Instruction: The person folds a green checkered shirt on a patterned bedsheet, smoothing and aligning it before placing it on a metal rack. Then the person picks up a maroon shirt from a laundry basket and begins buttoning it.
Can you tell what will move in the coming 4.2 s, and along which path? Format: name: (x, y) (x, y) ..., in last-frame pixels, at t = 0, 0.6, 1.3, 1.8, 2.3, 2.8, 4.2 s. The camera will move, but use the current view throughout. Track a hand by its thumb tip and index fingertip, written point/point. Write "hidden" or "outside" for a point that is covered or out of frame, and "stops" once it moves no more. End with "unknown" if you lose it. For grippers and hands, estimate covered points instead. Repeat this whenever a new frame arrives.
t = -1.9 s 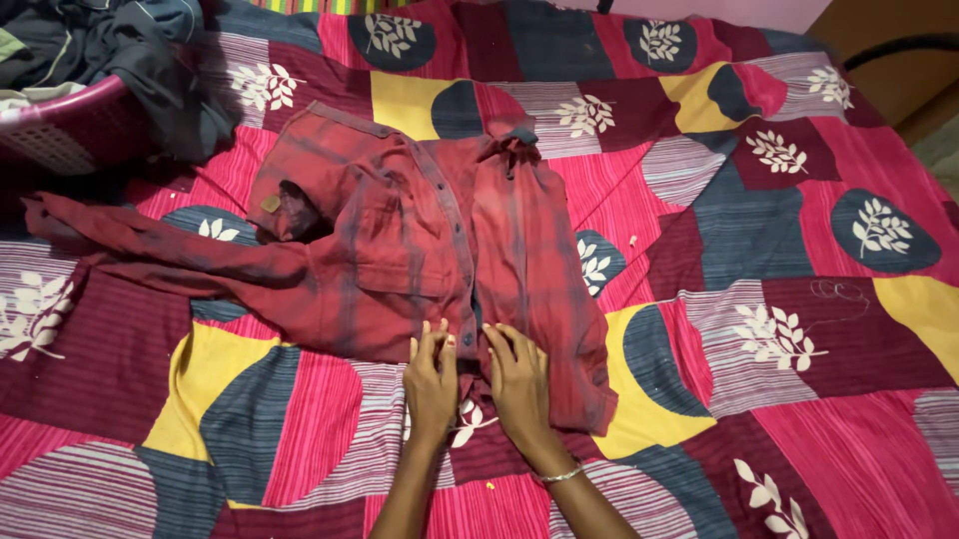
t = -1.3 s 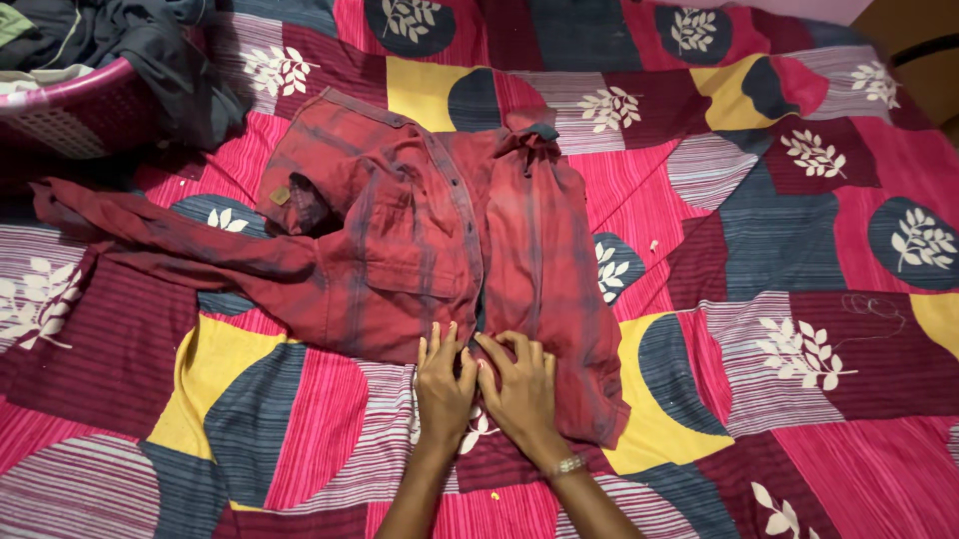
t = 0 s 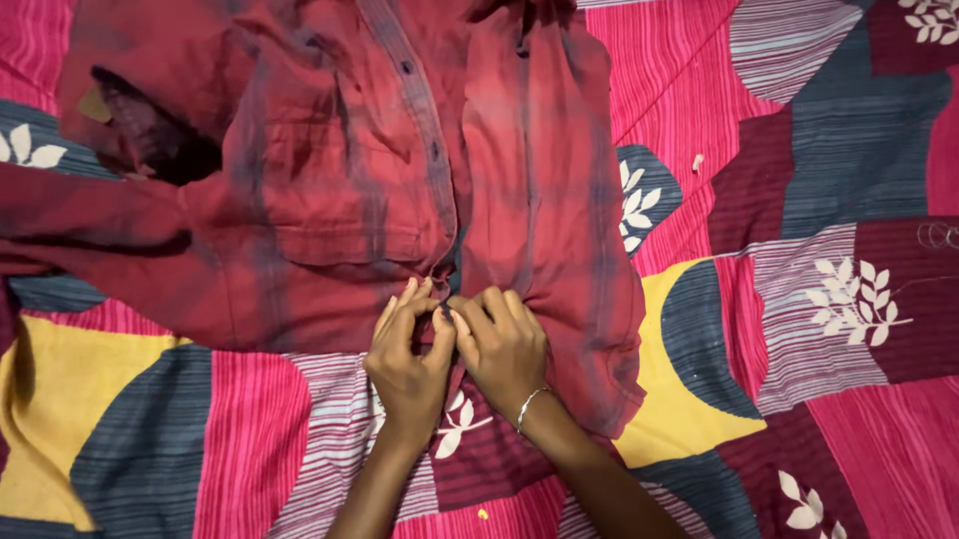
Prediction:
maroon plaid shirt: (405, 187) (402, 205) (389, 173) (383, 158) (317, 133) (375, 99) (341, 101)
left hand: (441, 313)/(432, 302) (442, 328)/(433, 315) (422, 285)/(412, 271) (409, 271)/(402, 258) (381, 149)/(385, 137) (395, 130)/(399, 121) (380, 127)/(352, 104)
right hand: (454, 315)/(456, 304) (456, 328)/(455, 316) (439, 296)/(440, 279) (428, 288)/(435, 258) (396, 190)/(409, 169) (416, 131)/(424, 127) (444, 93)/(436, 108)

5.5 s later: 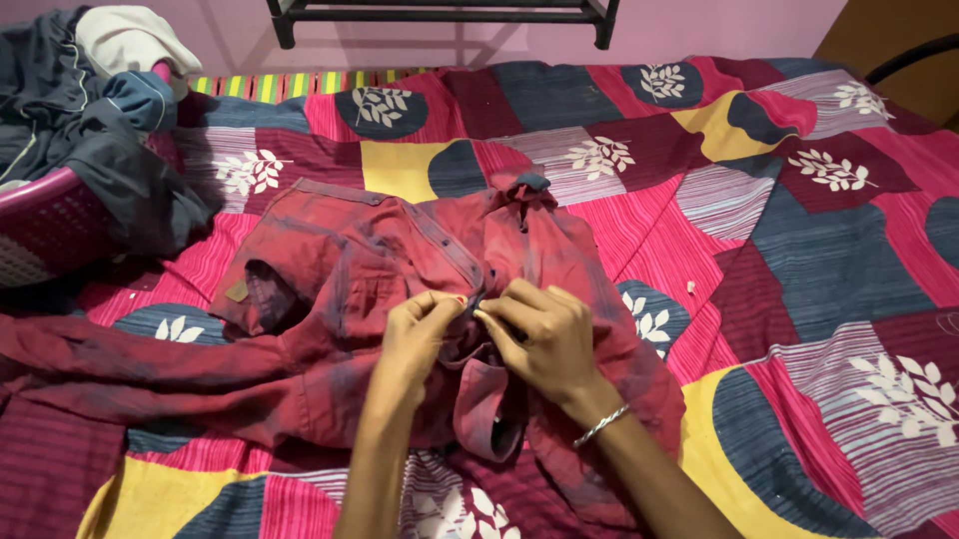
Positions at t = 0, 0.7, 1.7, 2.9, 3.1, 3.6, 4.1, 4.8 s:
maroon plaid shirt: (442, 307) (448, 319) (450, 310) (438, 301) (440, 299) (435, 319) (437, 307) (433, 342)
left hand: (457, 302)/(465, 307) (407, 289)/(407, 288) (458, 284)/(460, 279) (317, 278)/(310, 294) (361, 301)/(341, 315) (403, 339)/(361, 337) (404, 321)/(363, 326) (425, 438)/(422, 365)
right hand: (481, 317)/(486, 308) (565, 257)/(573, 260) (500, 314)/(482, 290) (656, 235)/(669, 230) (650, 262)/(663, 243) (538, 312)/(564, 277) (536, 301)/(555, 271) (597, 426)/(555, 355)

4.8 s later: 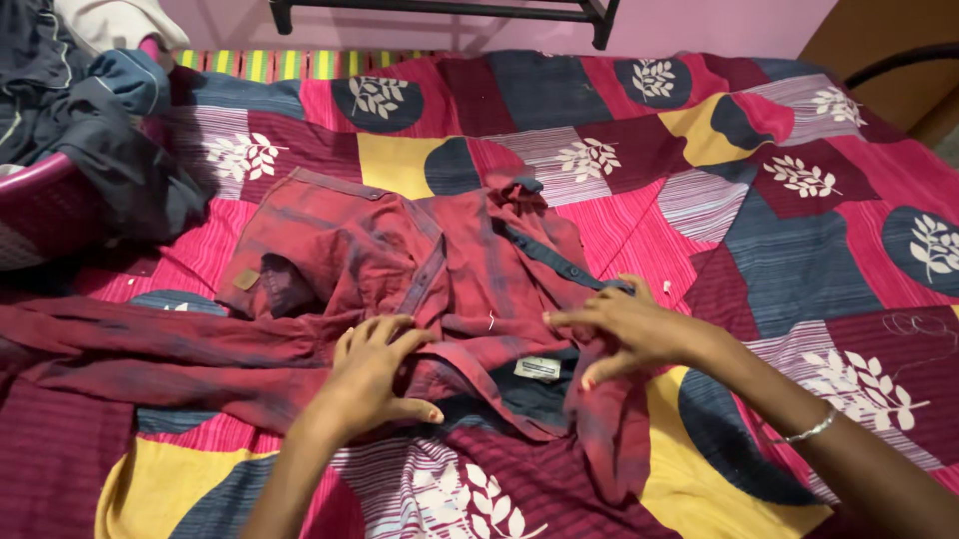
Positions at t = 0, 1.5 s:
maroon plaid shirt: (437, 307) (514, 321)
left hand: (429, 396)/(427, 328) (523, 229)/(518, 224)
right hand: (592, 387)/(554, 322) (736, 250)/(730, 219)

